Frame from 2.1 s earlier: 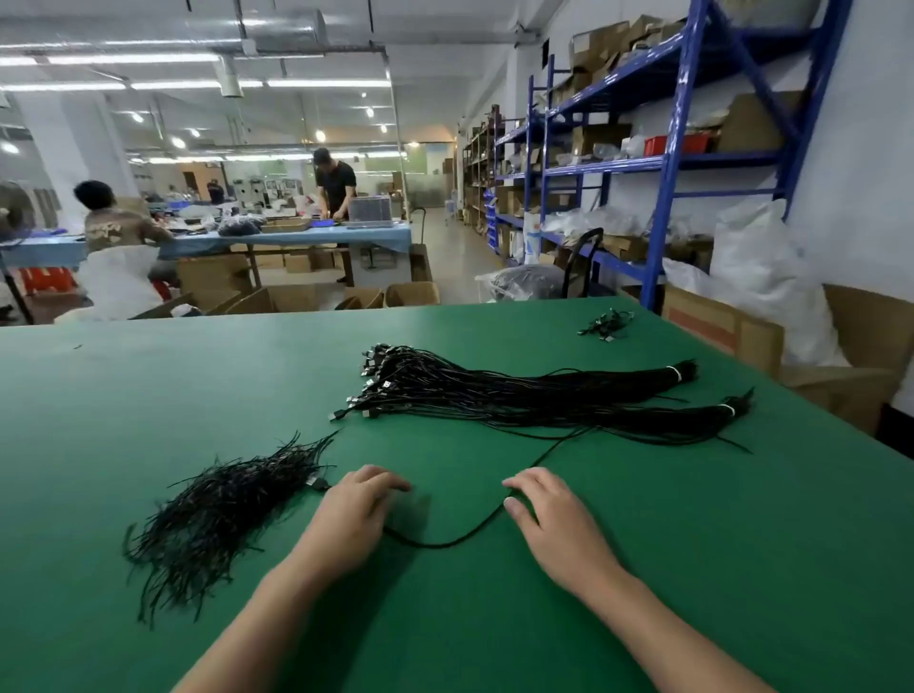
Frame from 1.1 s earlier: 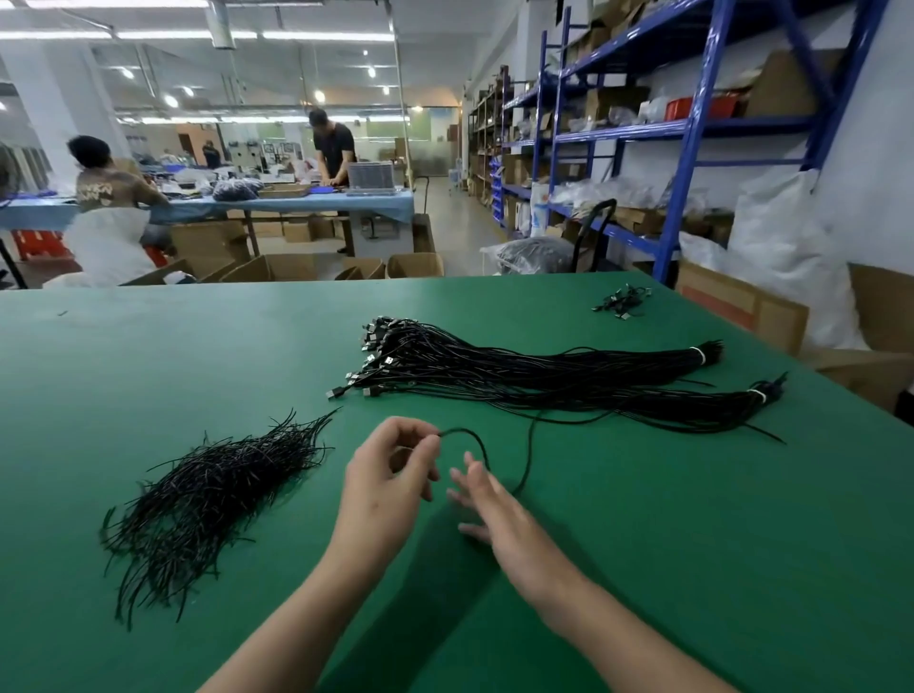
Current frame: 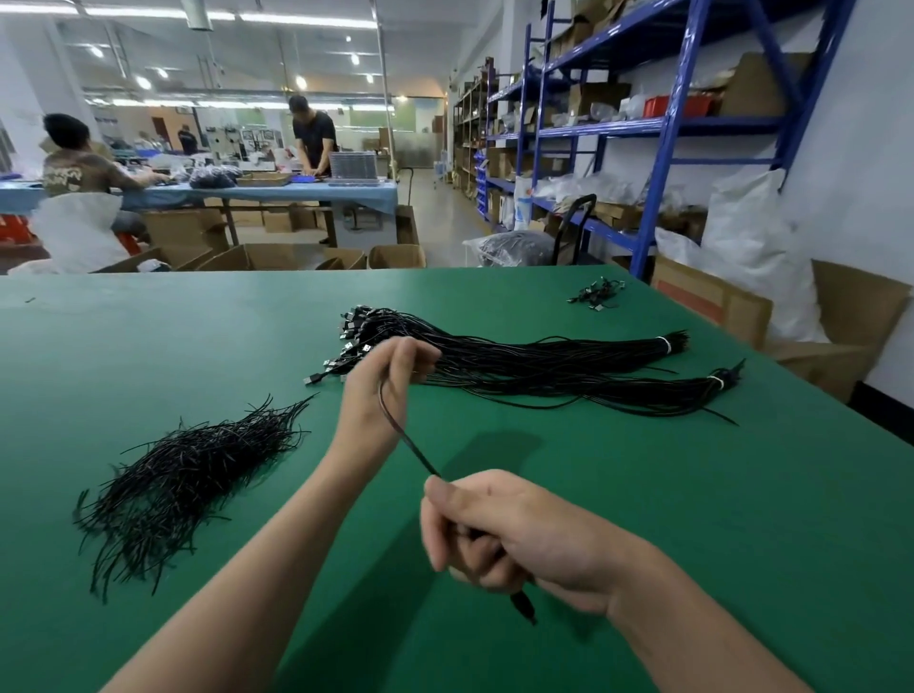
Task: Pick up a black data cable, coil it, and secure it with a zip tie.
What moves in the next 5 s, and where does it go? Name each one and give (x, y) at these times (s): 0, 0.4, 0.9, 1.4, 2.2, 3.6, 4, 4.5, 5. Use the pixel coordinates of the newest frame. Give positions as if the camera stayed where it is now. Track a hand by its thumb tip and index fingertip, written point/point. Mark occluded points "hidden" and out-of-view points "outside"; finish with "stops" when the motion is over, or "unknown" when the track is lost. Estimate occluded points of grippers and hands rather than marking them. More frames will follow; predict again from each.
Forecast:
black USB data cable: (407, 440) (468, 433) (431, 506) (442, 526) (444, 520) (458, 523) (463, 519) (508, 504) (460, 513)
left hand: (410, 342)/(438, 361) (442, 465)/(457, 399) (428, 502)/(441, 501) (447, 539)/(469, 531) (448, 514)/(438, 505) (455, 523)/(438, 524) (437, 503)/(449, 496) (480, 551)/(482, 548) (448, 520)/(443, 503)
right hand: (421, 474)/(440, 554) (471, 425)/(485, 478) (436, 518)/(434, 567) (467, 488)/(433, 505) (469, 494)/(446, 561) (450, 500)/(460, 562) (454, 504)/(437, 544) (497, 464)/(461, 466) (450, 523)/(458, 565)

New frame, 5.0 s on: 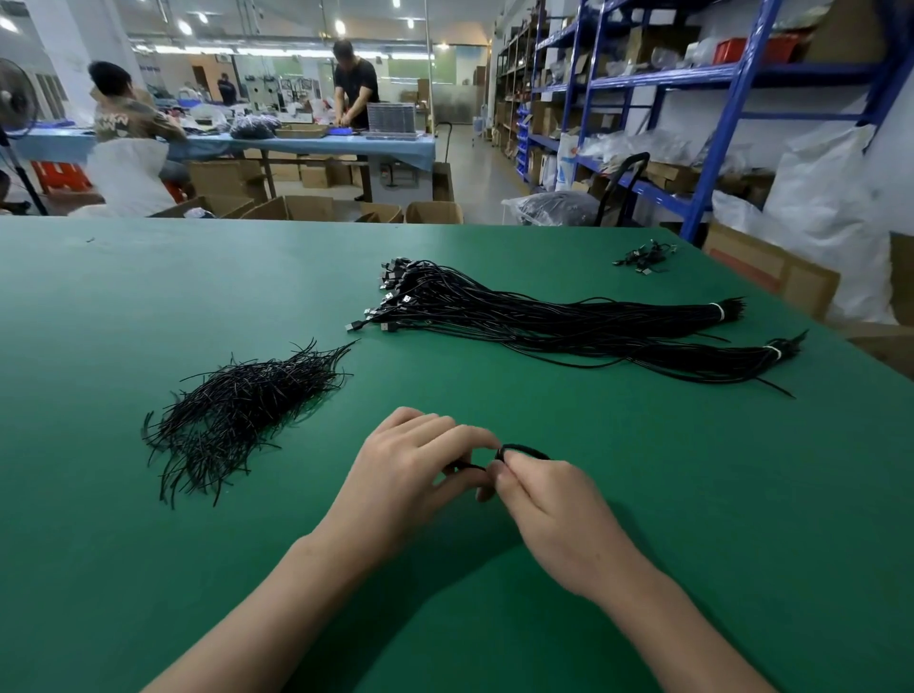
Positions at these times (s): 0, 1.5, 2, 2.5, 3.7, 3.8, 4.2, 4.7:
black USB data cable: (503, 456) (518, 451) (562, 442) (492, 447) (481, 460) (478, 461) (476, 466) (513, 435)
left hand: (493, 459)/(487, 444) (504, 463)/(494, 456) (519, 480)/(512, 482) (505, 456)/(513, 460) (486, 447)/(512, 454) (482, 449)/(503, 461) (482, 438)/(482, 483) (424, 393)/(420, 388)
right hand: (494, 463)/(499, 503) (535, 421)/(475, 439) (546, 419)/(520, 465) (497, 459)/(484, 445) (471, 470)/(473, 500) (471, 468)/(472, 502) (471, 463)/(464, 501) (510, 447)/(505, 479)

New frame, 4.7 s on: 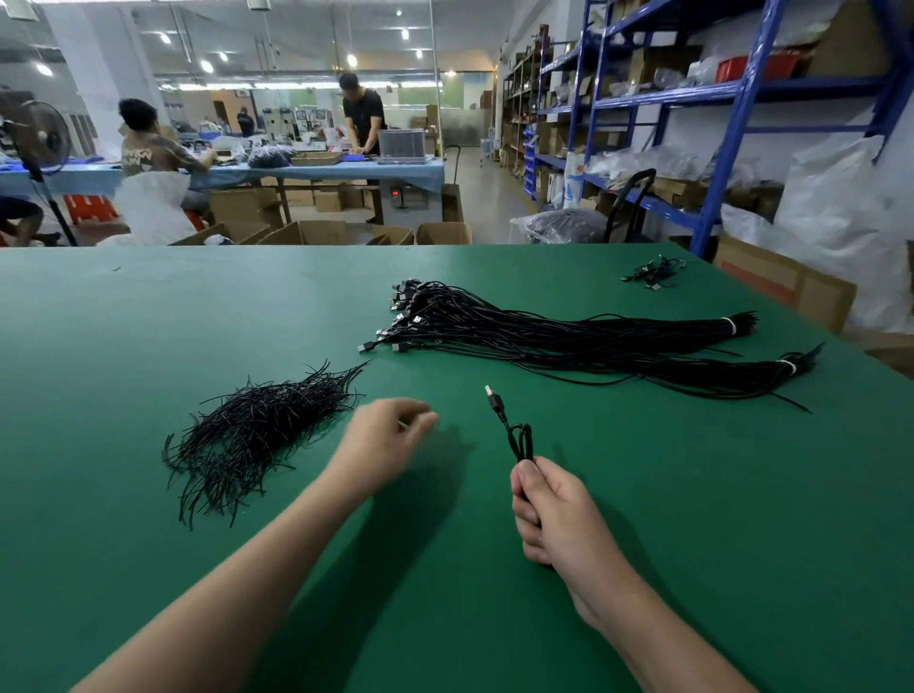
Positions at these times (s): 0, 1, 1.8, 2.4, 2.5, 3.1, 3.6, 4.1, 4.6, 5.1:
black USB data cable: (523, 454) (521, 456) (502, 465) (487, 470) (486, 469) (490, 461) (481, 464) (476, 478) (479, 492) (486, 493)
thin black twist tie: hidden (364, 366) (503, 470) (499, 464) (498, 464) (505, 456) (497, 468) (485, 458) (493, 470) (502, 474)
left hand: (434, 413)/(430, 408) (372, 377)/(368, 383) (487, 481)/(488, 484) (480, 477)/(479, 478) (478, 474)/(487, 478) (483, 476)/(497, 464) (488, 479)/(498, 472) (472, 467)/(486, 464) (483, 476)/(495, 481) (490, 482)/(509, 471)
right hand: (520, 467)/(515, 499) (518, 467)/(510, 504) (501, 476)/(493, 510) (486, 482)/(479, 509) (489, 482)/(476, 499) (491, 476)/(476, 487) (483, 483)/(472, 502) (492, 468)/(483, 468) (489, 476)/(487, 473) (502, 487)/(495, 474)

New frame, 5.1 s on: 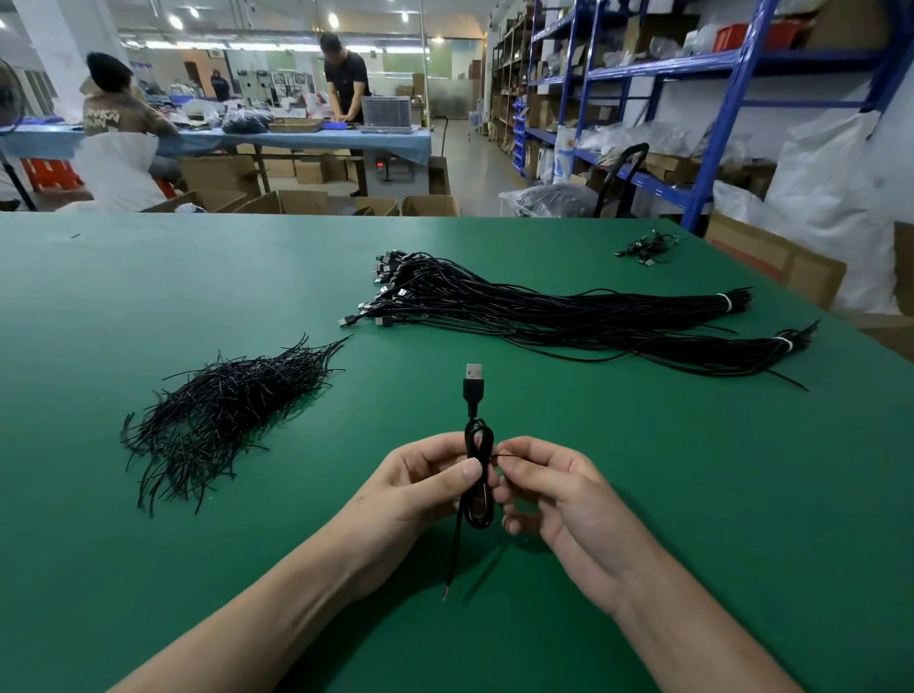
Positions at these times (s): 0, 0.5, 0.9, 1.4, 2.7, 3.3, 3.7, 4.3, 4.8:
black USB data cable: (478, 476) (469, 480) (468, 475) (463, 475) (467, 482) (469, 493) (475, 480) (490, 481) (488, 478)
thin black twist tie: (496, 456) (492, 459) (481, 465) (473, 474) (484, 465) (483, 481) (492, 477) (504, 489) (511, 477)
left hand: (483, 464)/(503, 452) (477, 463)/(496, 459) (481, 460)/(492, 463) (478, 460)/(485, 468) (475, 467)/(485, 468) (476, 477)/(486, 485) (482, 473)/(486, 481) (496, 488)/(491, 459) (492, 459)/(489, 442)
right hand: (496, 470)/(487, 455) (489, 463)/(484, 462) (484, 460)/(491, 474) (478, 475)/(489, 485) (488, 471)/(488, 478) (484, 477)/(487, 491) (490, 463)/(496, 511) (496, 464)/(508, 508) (501, 440)/(512, 496)

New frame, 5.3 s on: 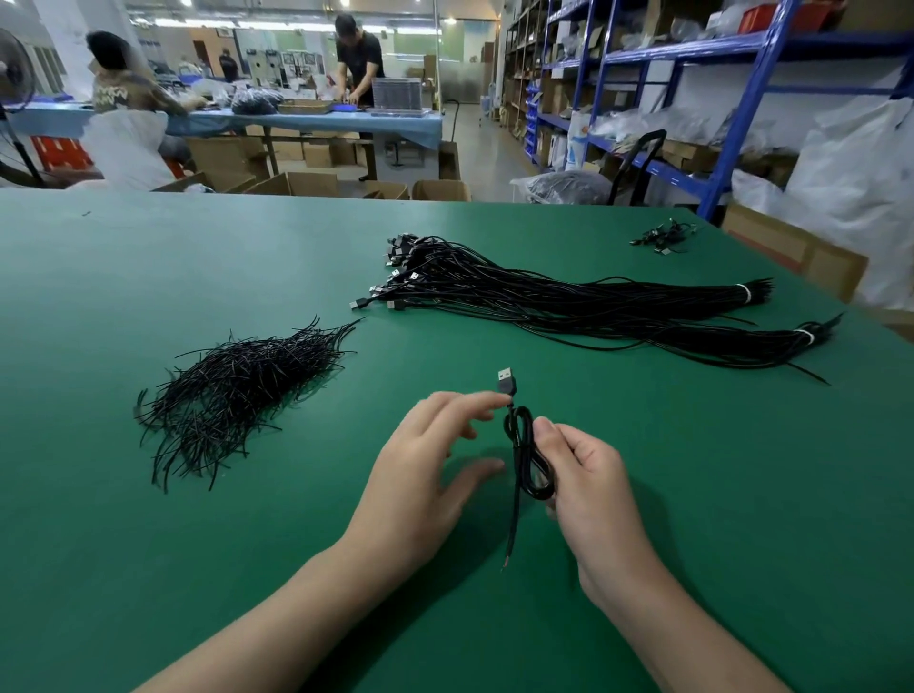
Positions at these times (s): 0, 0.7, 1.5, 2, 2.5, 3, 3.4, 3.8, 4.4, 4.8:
black USB data cable: (527, 453) (511, 449) (518, 459) (517, 464) (536, 456) (514, 454) (528, 444) (513, 458) (485, 440) (615, 410)
thin black twist tie: (533, 451) (518, 445) hidden hidden (539, 453) (534, 448) (530, 443) (523, 437) (511, 427) hidden
left hand: (494, 451)/(503, 401) (507, 433)/(490, 422) (505, 465)/(518, 426) (519, 453)/(522, 490) (498, 454)/(502, 407) (520, 447)/(503, 481) (499, 450)/(496, 414) (515, 460)/(513, 453) (496, 431)/(485, 460) (475, 422)/(493, 447)
right hand: (537, 418)/(525, 468) (530, 422)/(547, 481) (528, 418)/(501, 456) (532, 422)/(546, 481) (540, 411)/(542, 469) (533, 418)/(551, 484) (539, 411)/(559, 471) (526, 419)/(528, 475) (482, 444)/(491, 463) (608, 412)/(614, 418)

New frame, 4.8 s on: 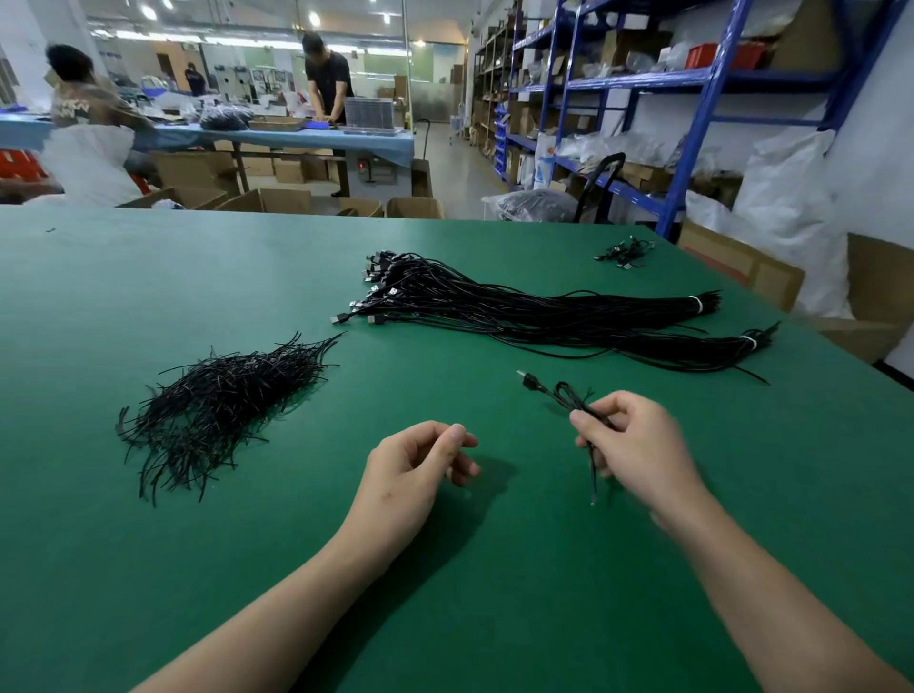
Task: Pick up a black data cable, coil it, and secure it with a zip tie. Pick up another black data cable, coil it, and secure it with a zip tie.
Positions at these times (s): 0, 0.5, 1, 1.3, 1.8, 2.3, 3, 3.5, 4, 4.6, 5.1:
black USB data cable: (583, 412) (753, 434) (762, 424) stops
black USB data cable: hidden hidden hidden hidden (563, 349) (563, 349) (531, 322) (532, 300) (545, 358) (550, 393) (548, 365)
left hand: (456, 426)/(474, 449) (463, 434)/(481, 455) (466, 436)/(484, 457) (477, 437)/(490, 454) (521, 377)/(525, 356) (552, 345)/(549, 343) (517, 319)/(507, 323) (527, 294)/(509, 297) (472, 358)/(472, 380) (493, 383)/(487, 398) (487, 368)/(496, 392)
right hand: (576, 414)/(582, 419) (756, 442)/(802, 431) (669, 428)/(703, 411) (646, 416)/(674, 397) (552, 385)/(566, 368) (559, 385)/(568, 365) (558, 386)/(572, 364) (554, 384)/(575, 358) (590, 349)/(635, 330) (600, 349)/(623, 330) (598, 350)/(622, 332)

